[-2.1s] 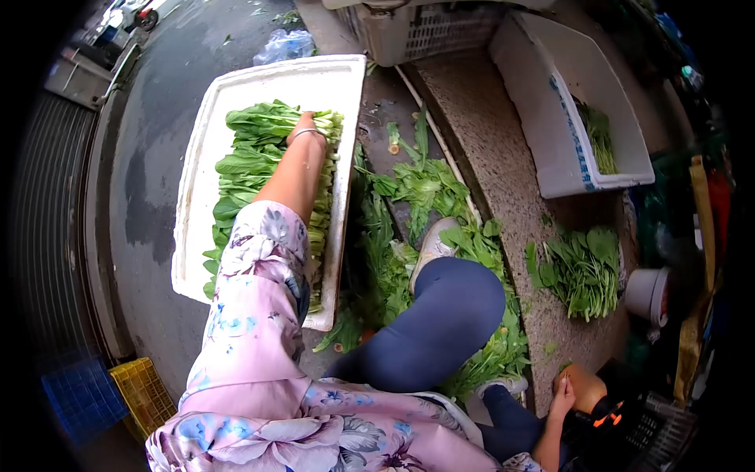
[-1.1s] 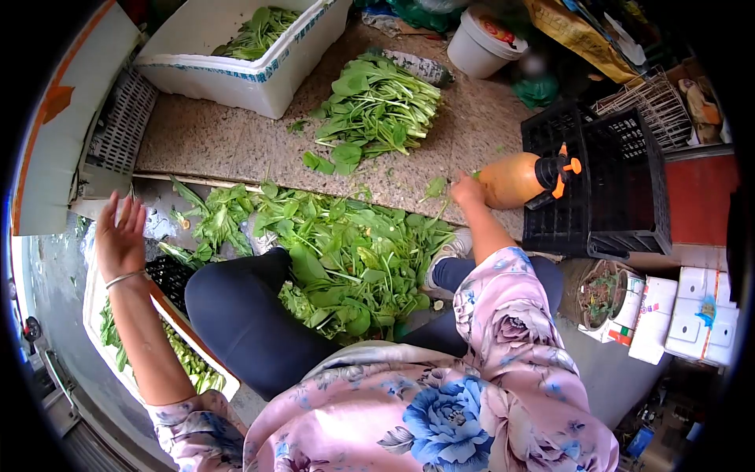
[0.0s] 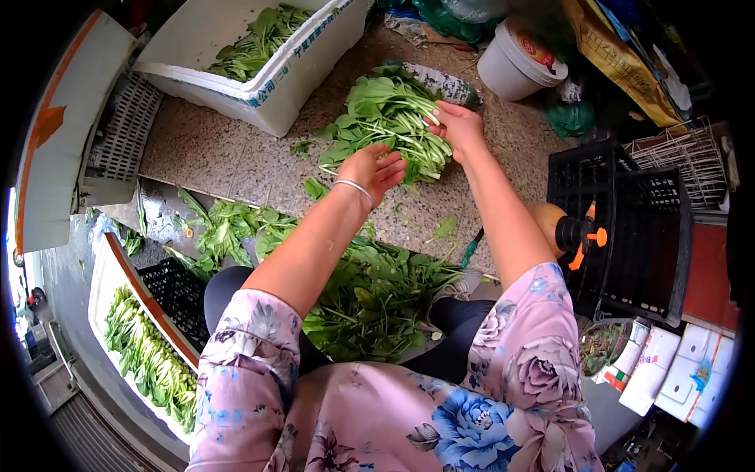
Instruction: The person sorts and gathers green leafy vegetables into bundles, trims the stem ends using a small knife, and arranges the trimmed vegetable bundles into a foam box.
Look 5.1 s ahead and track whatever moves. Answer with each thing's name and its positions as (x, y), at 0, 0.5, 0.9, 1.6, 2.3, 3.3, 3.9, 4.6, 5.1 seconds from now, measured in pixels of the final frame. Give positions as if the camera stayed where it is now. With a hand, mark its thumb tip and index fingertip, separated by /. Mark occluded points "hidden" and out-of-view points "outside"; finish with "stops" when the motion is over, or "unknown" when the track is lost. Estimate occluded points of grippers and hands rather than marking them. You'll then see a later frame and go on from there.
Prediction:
bunch of leafy greens: hidden (365, 130) (361, 116) (457, 113) (378, 160) (286, 164) (268, 169) (296, 174) (304, 180)
left hand: (379, 141)/(387, 149) (366, 133)/(388, 133) (381, 130)/(401, 136) (381, 203)/(382, 193) (417, 199)/(429, 180) (317, 155)/(327, 155) (301, 172)/(298, 161) (329, 189)/(330, 178) (347, 168)/(353, 181)
right hand: (434, 109)/(433, 104) (396, 159)/(398, 140) (411, 172)/(415, 150) (498, 168)/(497, 154) (419, 205)/(423, 176) (396, 230)/(392, 215) (376, 133)/(378, 125) (402, 96)/(410, 91) (365, 189)/(370, 182)

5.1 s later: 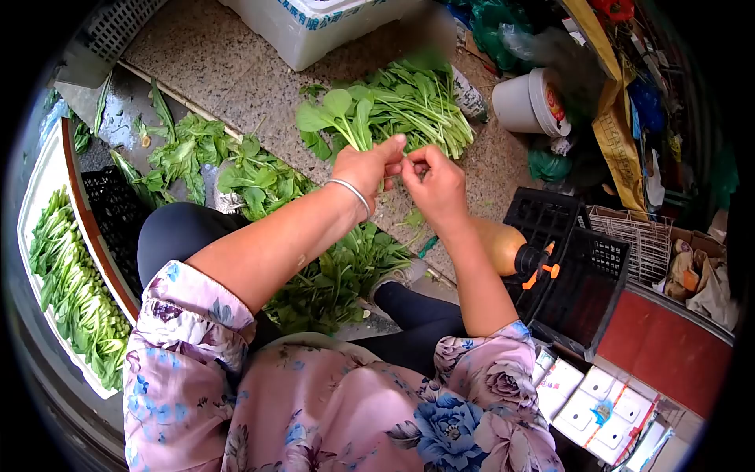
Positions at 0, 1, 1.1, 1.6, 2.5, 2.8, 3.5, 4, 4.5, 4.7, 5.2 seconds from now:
bunch of leafy greens: (348, 127) (355, 139) (372, 141) (375, 125) (373, 130) (367, 129) (362, 135) (376, 141) (345, 123) (357, 129) (382, 138)
left hand: (402, 137)/(398, 151) (387, 146)/(390, 145) (395, 146)/(400, 148) (403, 133)/(410, 140) (387, 141)/(399, 144) (384, 145)/(390, 146) (381, 155)/(385, 156) (402, 169)/(402, 162) (348, 122)/(366, 121) (372, 129)/(380, 128) (411, 150)/(416, 153)
right hand: (406, 163)/(415, 160) (434, 135)/(441, 127) (434, 140)/(441, 132) (412, 160)/(415, 151) (401, 159)/(404, 158) (390, 157)/(396, 154) (386, 165)/(393, 164) (413, 182)/(421, 186) (453, 181)/(458, 177) (455, 144)/(460, 137) (421, 168)/(423, 163)

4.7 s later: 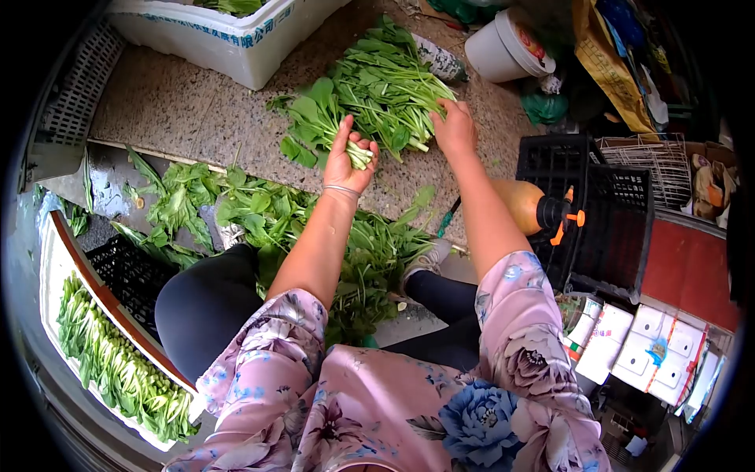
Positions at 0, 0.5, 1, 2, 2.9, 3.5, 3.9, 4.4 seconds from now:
bunch of leafy greens: (328, 127) (359, 129) (355, 128) (328, 123) (359, 132) (365, 128) stops
left hand: (343, 122)/(352, 119) (392, 132)/(400, 133) (386, 130)/(394, 129) (342, 116)/(343, 112) (389, 138)/(398, 139) (396, 134)/(399, 134) (401, 131)/(403, 135) (401, 131)/(408, 134)
right hand: (437, 111)/(441, 103) (408, 147)/(409, 141) (428, 121)/(434, 119) (426, 164)/(422, 161) (439, 124)/(438, 118) (435, 120)/(438, 117) (414, 151)/(412, 143) (411, 138)/(412, 143)

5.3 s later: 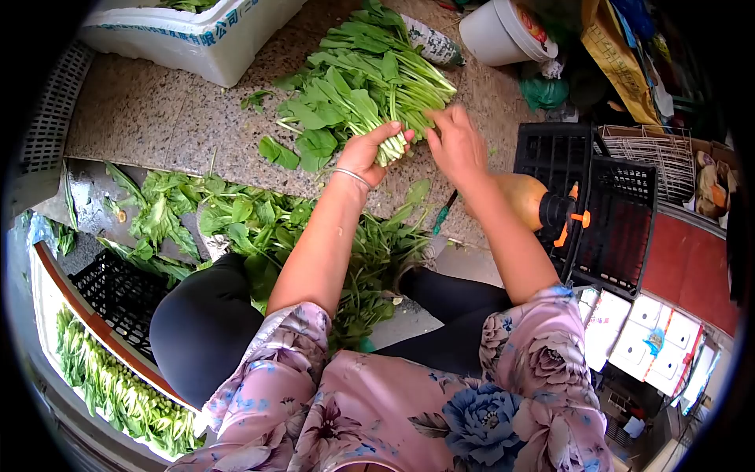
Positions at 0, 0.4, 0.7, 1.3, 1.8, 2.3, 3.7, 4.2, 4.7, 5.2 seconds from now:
bunch of leafy greens: (356, 116) (290, 106) (318, 140) (365, 115) (364, 114) (366, 115) (354, 111) (355, 112) (361, 111) (353, 116)
left hand: (396, 123)/(398, 124) (322, 126)/(313, 104) (350, 129)/(349, 132) (400, 123)/(402, 127) (389, 123)/(392, 125) (393, 126)/(396, 124) (385, 127)/(395, 120) (374, 127)/(388, 118) (374, 127)/(392, 112) (366, 140)/(386, 124)
right hand: (428, 136)/(428, 121) (417, 91)/(418, 75) (445, 120)/(447, 117) (416, 148)/(422, 146) (429, 128)/(434, 125) (423, 142)/(420, 139) (410, 135)/(419, 117) (428, 126)/(438, 113) (404, 135)/(406, 127) (397, 137)/(397, 99)

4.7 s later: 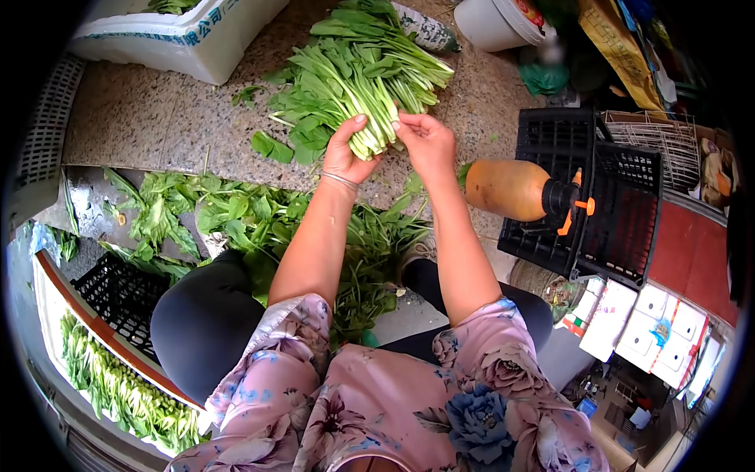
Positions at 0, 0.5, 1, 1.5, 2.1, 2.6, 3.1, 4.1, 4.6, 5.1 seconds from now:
bunch of leafy greens: (352, 100) (342, 106) (345, 92) (408, 165) (393, 145) (420, 239) (402, 161) (405, 160) (384, 145) (380, 150)
left hand: (364, 116)/(384, 100) (357, 130)/(378, 112) (371, 154)/(390, 112) (379, 192)/(376, 171) (425, 212)/(425, 181) (478, 314)/(497, 254) (449, 228)/(465, 169) (458, 212)/(473, 151) (424, 163)/(446, 137) (435, 184)/(448, 153)
right hand: (397, 123)/(399, 115) (391, 126)/(390, 87) (395, 111)/(407, 77) (387, 198)/(388, 178) (424, 189)/(435, 156) (516, 299)/(528, 261) (494, 211)/(502, 168) (599, 228)/(580, 204) (466, 273)/(466, 265) (499, 255)/(484, 225)

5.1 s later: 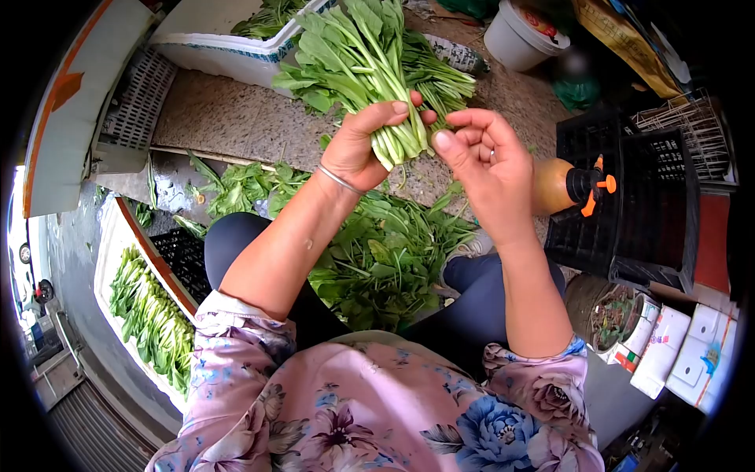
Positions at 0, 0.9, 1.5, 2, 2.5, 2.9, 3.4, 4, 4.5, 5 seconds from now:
small green-handled knife: (483, 204) (483, 204) (483, 204) (483, 204) (483, 204) (483, 204) (483, 204) (483, 204) (485, 204) (498, 103)
bunch of leafy greens: (368, 92) (366, 89) (397, 97) (389, 100) (401, 161) (409, 170) (381, 205) (405, 241) (371, 211) (381, 225)
left hand: (398, 105)/(415, 97) (399, 108)/(406, 100) (433, 156)/(443, 133) (437, 158)/(440, 143) (437, 187)/(433, 210) (424, 195)/(416, 218) (417, 247)/(461, 205) (414, 257)/(432, 224) (403, 215)/(411, 165) (414, 205)/(423, 165)
right hand: (442, 138)/(442, 133) (428, 148)/(440, 140) (408, 185)/(421, 111) (401, 210)/(406, 161) (415, 218)/(410, 213) (424, 222)/(419, 219) (409, 254)/(409, 253) (473, 180)/(445, 254) (480, 196)/(491, 198) (497, 75)/(482, 78)

